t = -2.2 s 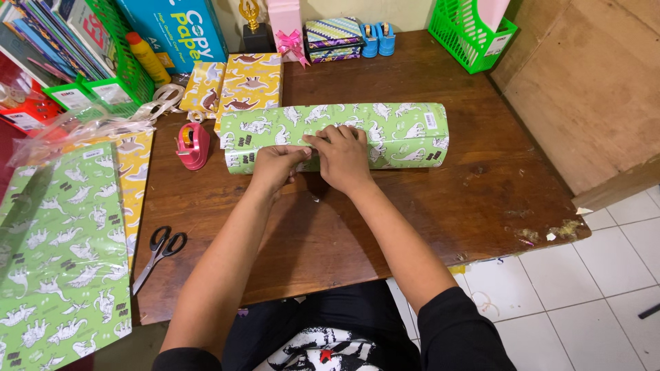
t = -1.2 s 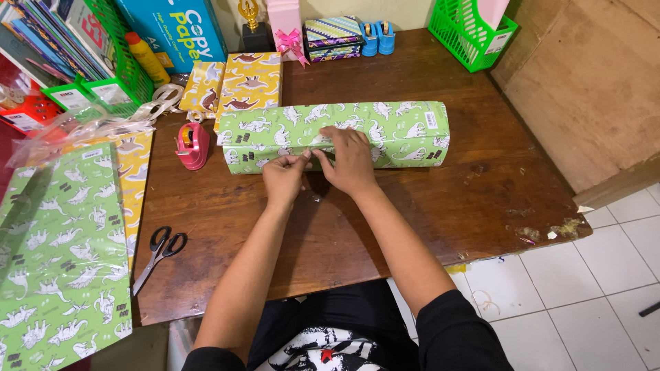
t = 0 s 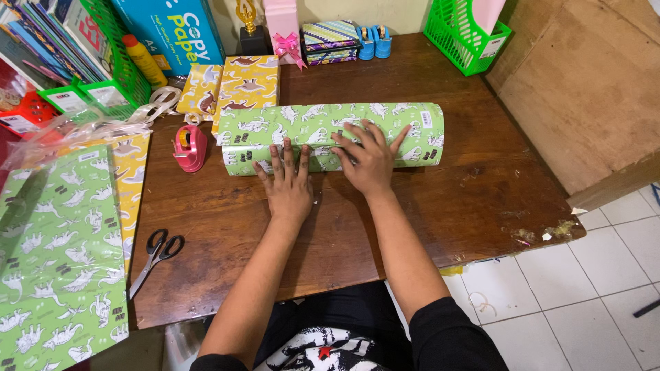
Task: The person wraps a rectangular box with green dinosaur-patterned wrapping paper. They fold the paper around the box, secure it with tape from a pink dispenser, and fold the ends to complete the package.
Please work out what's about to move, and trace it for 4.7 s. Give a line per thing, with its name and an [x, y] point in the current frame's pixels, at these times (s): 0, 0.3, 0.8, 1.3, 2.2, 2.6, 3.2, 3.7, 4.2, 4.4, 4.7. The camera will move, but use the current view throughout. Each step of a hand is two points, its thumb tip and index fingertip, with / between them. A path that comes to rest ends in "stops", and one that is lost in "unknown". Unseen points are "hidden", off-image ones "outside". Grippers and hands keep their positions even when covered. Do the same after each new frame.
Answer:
left hand: [306, 178]/[305, 145] [308, 178]/[303, 145] [319, 174]/[320, 145] [286, 158]/[271, 133] [298, 165]/[293, 134] [292, 168]/[278, 133] [255, 144]/[241, 136] [230, 141]/[228, 140] [196, 136]/[196, 134] [264, 148]/[259, 141] [304, 168]/[310, 139]
right hand: [333, 148]/[333, 137] [346, 147]/[359, 131] [336, 152]/[340, 132] [349, 143]/[362, 128] [336, 148]/[342, 121] [339, 145]/[340, 129] [397, 128]/[402, 123] [435, 123]/[433, 125] [448, 128]/[462, 113] [358, 144]/[364, 128] [339, 148]/[333, 137]

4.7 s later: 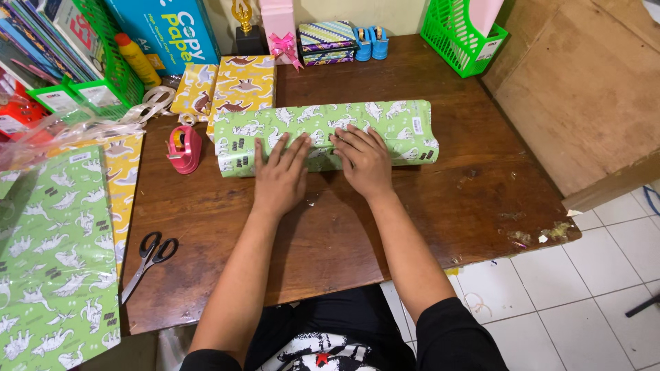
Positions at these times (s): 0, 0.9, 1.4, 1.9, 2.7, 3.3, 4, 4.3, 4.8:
left hand: [303, 169]/[308, 139] [176, 162]/[172, 155] [161, 146]/[160, 146] [171, 143]/[175, 149] [173, 165]/[172, 171] [165, 163]/[163, 166] [292, 147]/[293, 135] [289, 144]/[284, 139] [278, 142]/[268, 135]
right hand: [338, 148]/[332, 137] [209, 189]/[192, 168] [177, 157]/[168, 138] [179, 158]/[171, 137] [172, 159]/[167, 147] [178, 171]/[165, 141] [331, 143]/[324, 136] [368, 144]/[367, 136] [364, 149]/[365, 143]

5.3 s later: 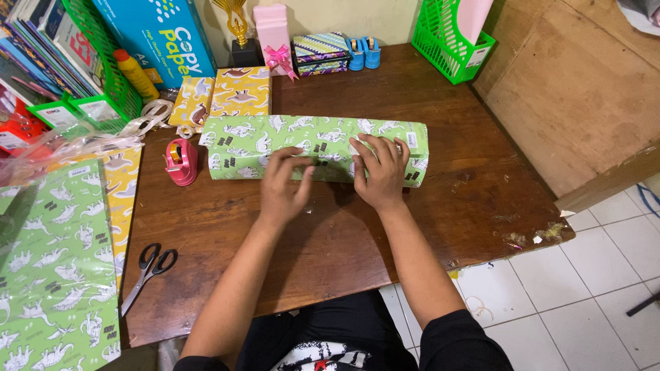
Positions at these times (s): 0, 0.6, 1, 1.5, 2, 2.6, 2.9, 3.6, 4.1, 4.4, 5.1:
left hand: [314, 167]/[309, 161] [344, 161]/[345, 158] [342, 158]/[338, 146] [339, 162]/[303, 130] [336, 164]/[313, 142] [336, 163]/[315, 146] [335, 163]/[314, 148] [333, 167]/[314, 163] [330, 165]/[312, 171] [324, 167]/[310, 182] [274, 166]/[274, 152]
right hand: [357, 155]/[352, 140] [360, 154]/[354, 141] [354, 156]/[349, 144] [355, 157]/[356, 141] [357, 164]/[339, 147] [359, 165]/[334, 148] [351, 166]/[336, 151] [340, 166]/[336, 151] [337, 163]/[335, 152] [337, 162]/[335, 151] [338, 158]/[336, 150]

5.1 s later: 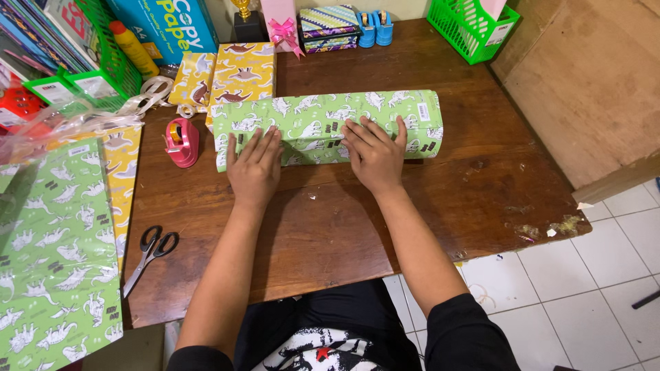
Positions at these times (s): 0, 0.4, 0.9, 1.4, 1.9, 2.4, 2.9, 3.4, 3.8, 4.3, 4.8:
box wrapped in green dinosaur paper: [328, 130] [324, 131] [325, 132] [330, 131] [378, 121] [347, 133] [331, 129] stops
left hand: [278, 148]/[278, 133] [261, 148]/[253, 138] [307, 169]/[295, 177] [309, 169]/[303, 166] [350, 187]/[337, 148] [324, 127]/[329, 114] [319, 159]/[302, 134] [294, 170]/[315, 156] [309, 182]/[325, 176] [313, 181]/[331, 172] [315, 184]/[323, 181]
right hand: [346, 140]/[343, 132] [391, 126]/[395, 126] [335, 152]/[343, 99] [346, 156]/[345, 87] [370, 149]/[406, 98] [349, 148]/[364, 120] [346, 146]/[353, 108] [340, 165]/[355, 115] [353, 157]/[365, 123] [357, 180]/[363, 147] [356, 187]/[369, 147]

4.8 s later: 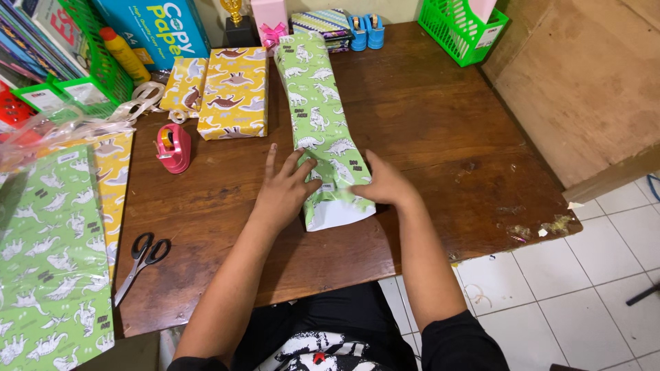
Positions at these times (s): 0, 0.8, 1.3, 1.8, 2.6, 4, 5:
left hand: [307, 189]/[315, 186] [307, 196]/[316, 198] [291, 198]/[305, 198] [286, 191]/[296, 187] [324, 203]/[323, 194] [312, 175]/[311, 167] [305, 169]/[308, 154]
right hand: [349, 192]/[362, 150] [348, 182]/[364, 151] [329, 204]/[320, 182] [339, 193]/[325, 173] [353, 192]/[356, 190] [307, 188]/[323, 179] [322, 176]/[327, 173]

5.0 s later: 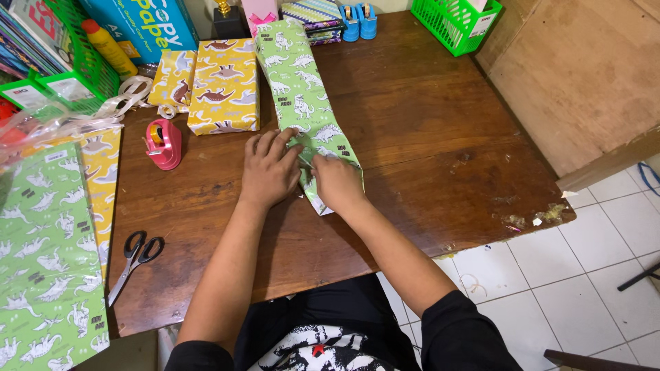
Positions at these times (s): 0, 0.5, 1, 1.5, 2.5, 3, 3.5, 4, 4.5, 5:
box wrapped in green dinosaur paper: [304, 115] [302, 116] [300, 115] [320, 117] [317, 114] stops
left hand: [296, 163]/[299, 148] [303, 154]/[300, 142] [299, 154]/[283, 152] [302, 167]/[284, 152] [291, 163]/[291, 157] [334, 188]/[323, 179] [323, 177]/[328, 161] [325, 174]/[327, 165] [311, 169]/[309, 160] [309, 167]/[291, 166]
right hand: [314, 170]/[319, 167] [328, 172]/[326, 156] [317, 162]/[309, 154] [306, 143]/[302, 121] [298, 145]/[285, 114] [298, 148]/[287, 117] stops

